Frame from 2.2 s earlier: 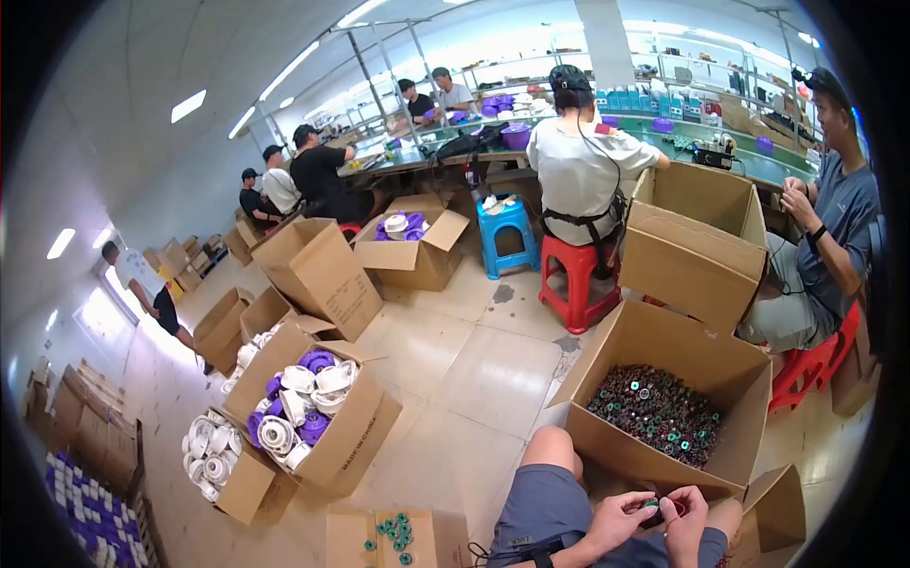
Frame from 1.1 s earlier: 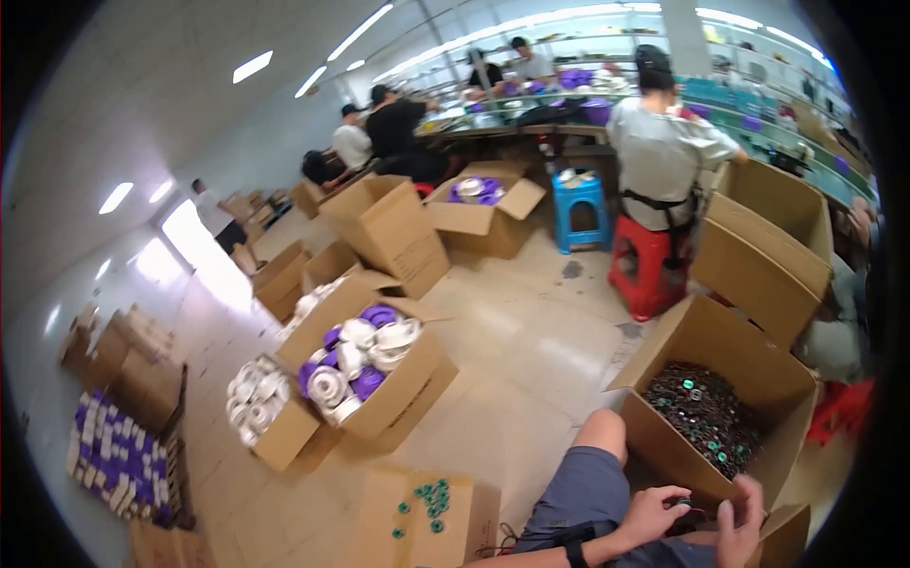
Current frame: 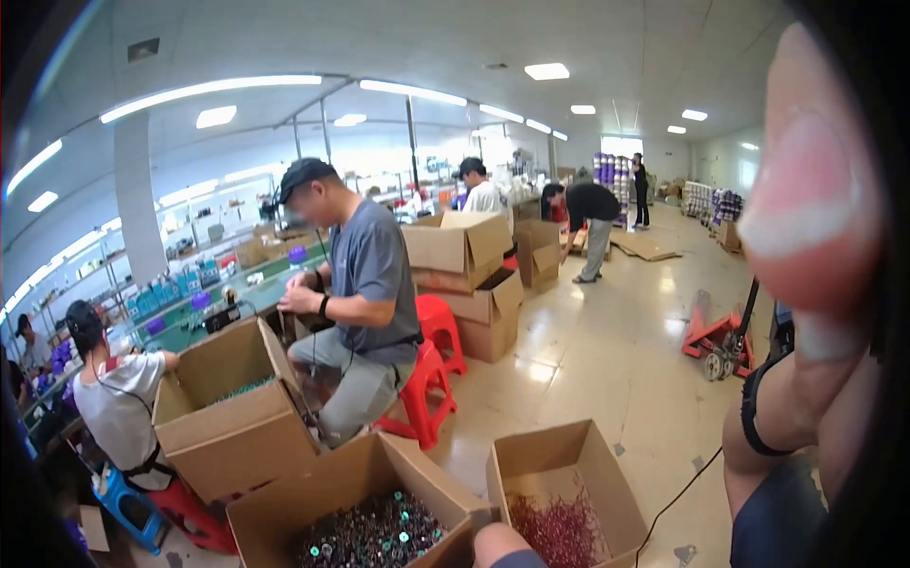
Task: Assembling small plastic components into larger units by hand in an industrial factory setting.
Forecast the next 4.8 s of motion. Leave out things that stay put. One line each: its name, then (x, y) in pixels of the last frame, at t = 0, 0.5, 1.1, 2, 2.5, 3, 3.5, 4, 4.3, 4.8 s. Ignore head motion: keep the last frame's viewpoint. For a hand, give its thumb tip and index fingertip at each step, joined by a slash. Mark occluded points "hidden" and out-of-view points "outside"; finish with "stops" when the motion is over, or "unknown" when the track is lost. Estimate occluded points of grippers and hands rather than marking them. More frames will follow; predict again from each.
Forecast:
right hand: (690, 499)/(685, 215) (606, 556)/(560, 362) outside outside outside outside outside outside outside outside

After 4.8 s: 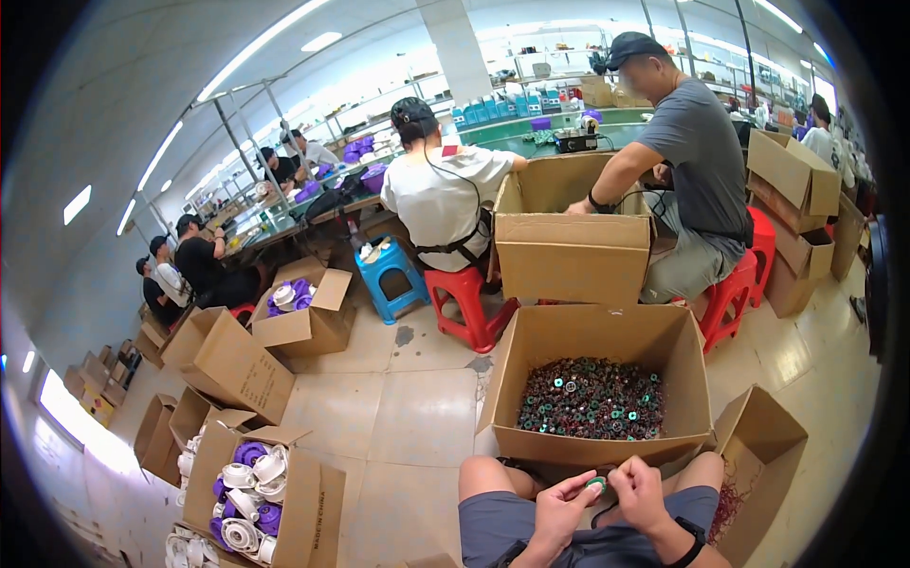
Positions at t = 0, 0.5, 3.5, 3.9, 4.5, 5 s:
small green round circuit board: (596, 486) (557, 516) hidden hidden hidden hidden
left hand: (596, 485)/(594, 471) (554, 516)/(551, 498) (513, 411)/(509, 408) (561, 433)/(554, 439) (557, 442)/(550, 441) (557, 441)/(549, 440)
right hand: (613, 472)/(619, 481) (711, 428)/(709, 438) (631, 414)/(640, 409) (621, 432)/(627, 433) (602, 416)/(609, 409) (570, 396)/(574, 389)

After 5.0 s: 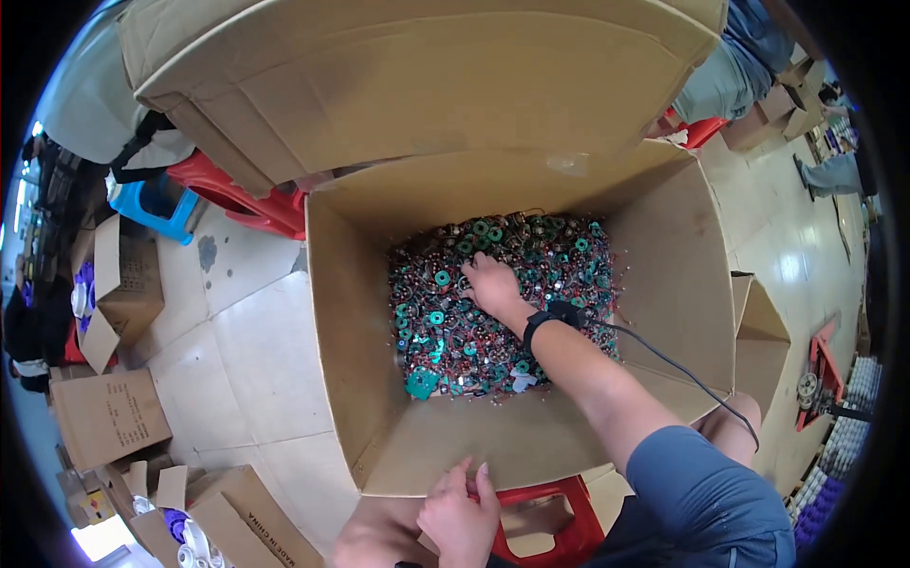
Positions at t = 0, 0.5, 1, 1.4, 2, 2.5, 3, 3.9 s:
small green round circuit board: hidden hidden hidden hidden (465, 326) outside outside outside
left hand: (482, 469)/(468, 463) (491, 472)/(476, 465) (490, 473)/(480, 464) (463, 474)/(451, 447) (460, 461)/(466, 439) outside/(572, 551) outside outside
right hand: (468, 291)/(470, 276) (480, 278)/(483, 262) (470, 265)/(465, 260) (479, 273)/(474, 270) (504, 334)/(509, 333) outside outside outside

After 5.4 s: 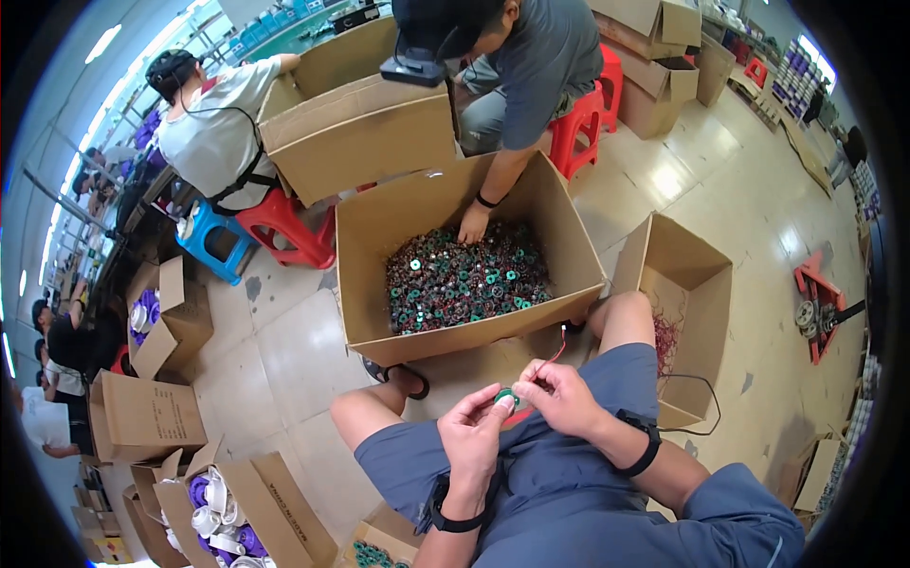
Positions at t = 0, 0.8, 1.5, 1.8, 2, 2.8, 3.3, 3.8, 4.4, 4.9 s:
small green round circuit board: (505, 399) (526, 354) (517, 372) (513, 379) (518, 383) (514, 386) (504, 389) stops
red wire with white connector: (553, 356) (576, 327) (569, 337) (562, 343) (567, 342) (574, 348) (560, 342) (553, 344) (529, 350) hidden
left hand: (507, 399)/(498, 382) (410, 366)/(450, 335) (514, 379)/(507, 357) (524, 385)/(506, 357) (534, 392)/(515, 365) (519, 392)/(501, 374) (515, 393)/(487, 394) (519, 395)/(491, 400) (509, 397)/(493, 402) (511, 402)/(498, 406)
right hand: (514, 384)/(521, 390) (534, 344)/(535, 351) (531, 357)/(528, 365) (527, 363)/(523, 372) (531, 363)/(528, 372) (525, 371)/(534, 375) (517, 371)/(523, 380) (517, 369)/(524, 375) (521, 380)/(529, 378) (526, 386)/(534, 380)

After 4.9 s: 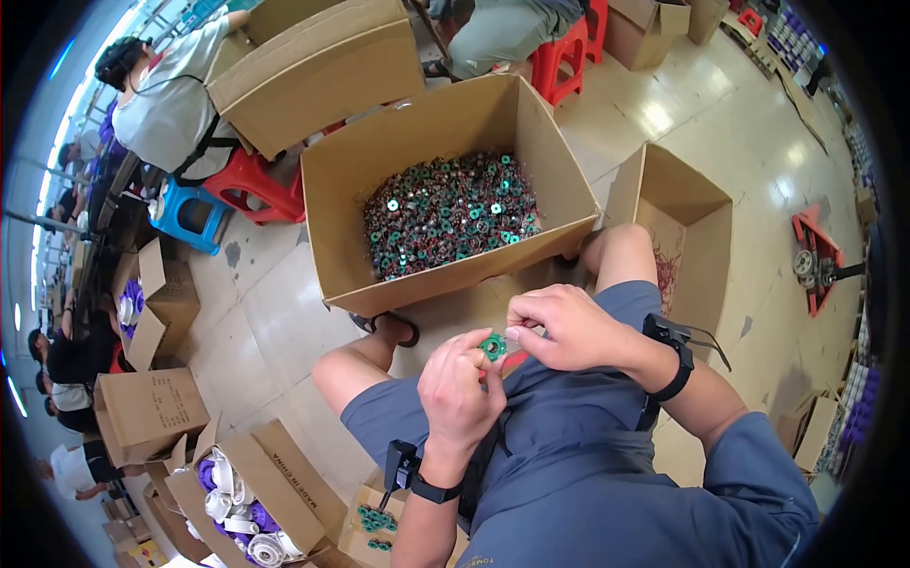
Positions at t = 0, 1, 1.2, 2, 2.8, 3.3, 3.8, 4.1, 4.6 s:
small green round circuit board: (493, 346) (489, 353) (481, 351) (394, 379) (407, 530) stops
left hand: (499, 355)/(485, 362) (497, 360)/(472, 368) (494, 358)/(463, 366) (413, 380)/(381, 385) (417, 531)/(410, 543) (374, 534)/(379, 531) (345, 240)/(343, 238) (398, 211)/(393, 214) (410, 194)/(400, 195)
right hand: (515, 335)/(524, 328) (515, 346)/(519, 344) (506, 344)/(515, 341) (606, 209)/(601, 210) (683, 210)/(687, 207) (613, 165)/(612, 156) (507, 229)/(509, 223) (511, 228)/(514, 221) (511, 239)/(508, 229)

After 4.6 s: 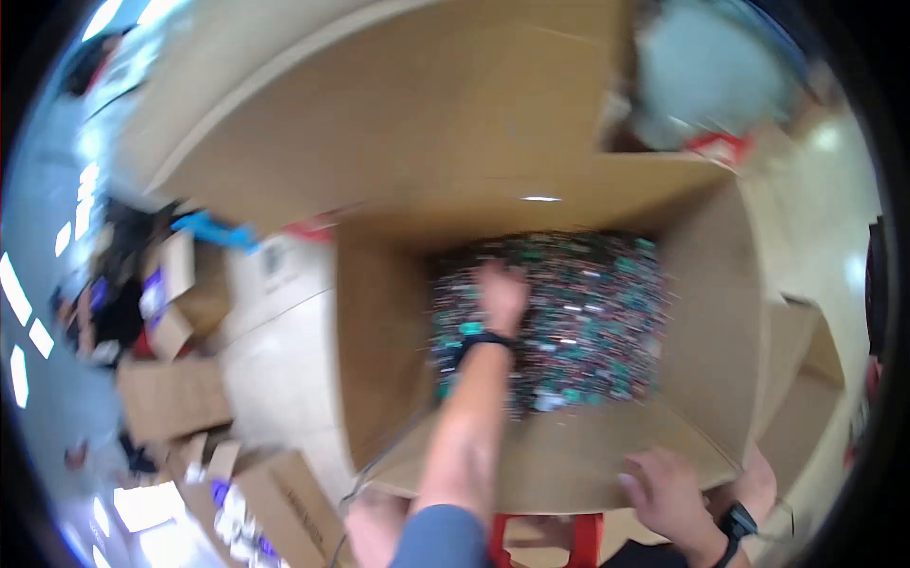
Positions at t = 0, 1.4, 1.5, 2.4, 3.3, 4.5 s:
left hand: (517, 270)/(502, 264) outside outside outside outside unknown
right hand: (632, 481)/(637, 464) outside outside outside unknown

